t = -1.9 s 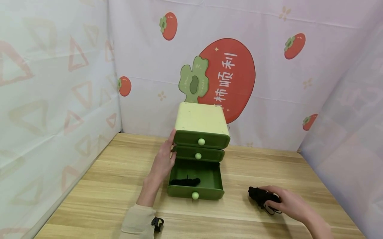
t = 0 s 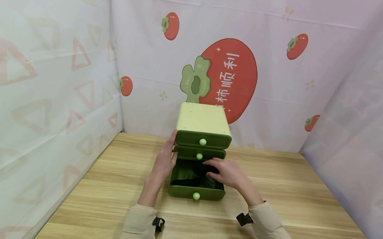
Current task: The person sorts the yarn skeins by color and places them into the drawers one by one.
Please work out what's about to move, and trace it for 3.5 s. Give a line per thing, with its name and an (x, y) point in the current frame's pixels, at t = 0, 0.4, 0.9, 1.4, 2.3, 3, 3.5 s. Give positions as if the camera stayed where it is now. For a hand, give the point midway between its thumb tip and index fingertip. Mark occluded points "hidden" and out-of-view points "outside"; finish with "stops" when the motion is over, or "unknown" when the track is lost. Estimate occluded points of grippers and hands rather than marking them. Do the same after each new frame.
green drawer with round knob: (196, 185) (196, 185) (196, 185) (196, 184) (197, 175) (196, 167) (196, 165)
right hand: (205, 171) (203, 173) (196, 189) (193, 201) (196, 186) (195, 173) (195, 170)

